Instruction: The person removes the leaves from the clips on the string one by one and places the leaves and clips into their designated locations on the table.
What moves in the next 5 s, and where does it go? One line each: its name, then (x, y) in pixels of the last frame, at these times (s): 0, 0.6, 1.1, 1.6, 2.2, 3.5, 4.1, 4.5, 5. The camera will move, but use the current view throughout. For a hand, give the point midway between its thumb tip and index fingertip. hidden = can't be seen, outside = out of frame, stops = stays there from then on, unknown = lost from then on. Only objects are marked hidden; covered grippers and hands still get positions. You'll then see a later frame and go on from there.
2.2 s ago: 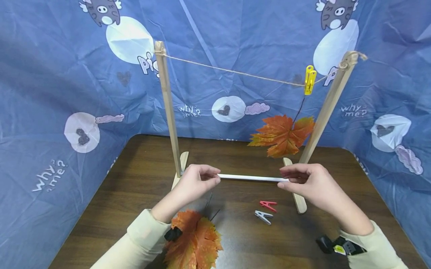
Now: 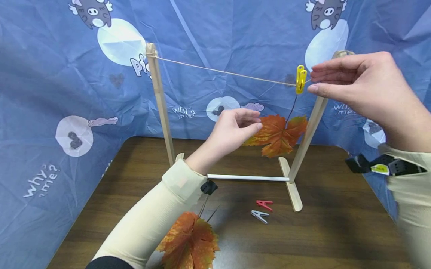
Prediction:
yellow clothespin: (300, 79) (300, 79) (300, 79) (301, 79) (301, 78) (307, 63) (311, 64) (307, 76) (296, 111)
orange maple leaf: (278, 135) (278, 135) (278, 135) (278, 135) (282, 133) (272, 140) (259, 151) (247, 156) (235, 162)
left hand: (256, 122) (268, 108) (279, 103) (289, 104) (291, 107) (280, 115) (266, 125) (255, 130) (242, 138)
right hand: (304, 82) (303, 64) (296, 67) (295, 73) (296, 74) (310, 50) (316, 53) (311, 69) (295, 110)

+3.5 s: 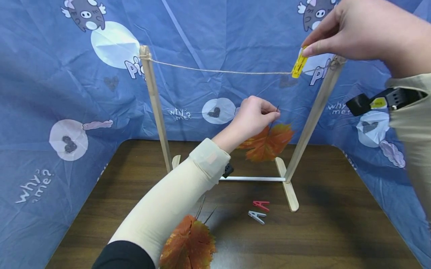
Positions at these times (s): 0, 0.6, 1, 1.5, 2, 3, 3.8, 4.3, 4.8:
yellow clothespin: (300, 64) (303, 65) (299, 77) (288, 112) (280, 137) (261, 175) (253, 198) (249, 210) (246, 222)
orange maple leaf: (267, 141) (253, 153) (241, 159) (229, 165) (220, 174) (191, 206) (180, 234) (178, 241) (178, 245)
left hand: (275, 116) (260, 127) (249, 132) (236, 140) (225, 148) (201, 168) (194, 190) (189, 199) (188, 204)
right hand: (302, 50) (308, 54) (303, 70) (288, 112) (278, 136) (261, 173) (255, 196) (249, 206) (248, 219)

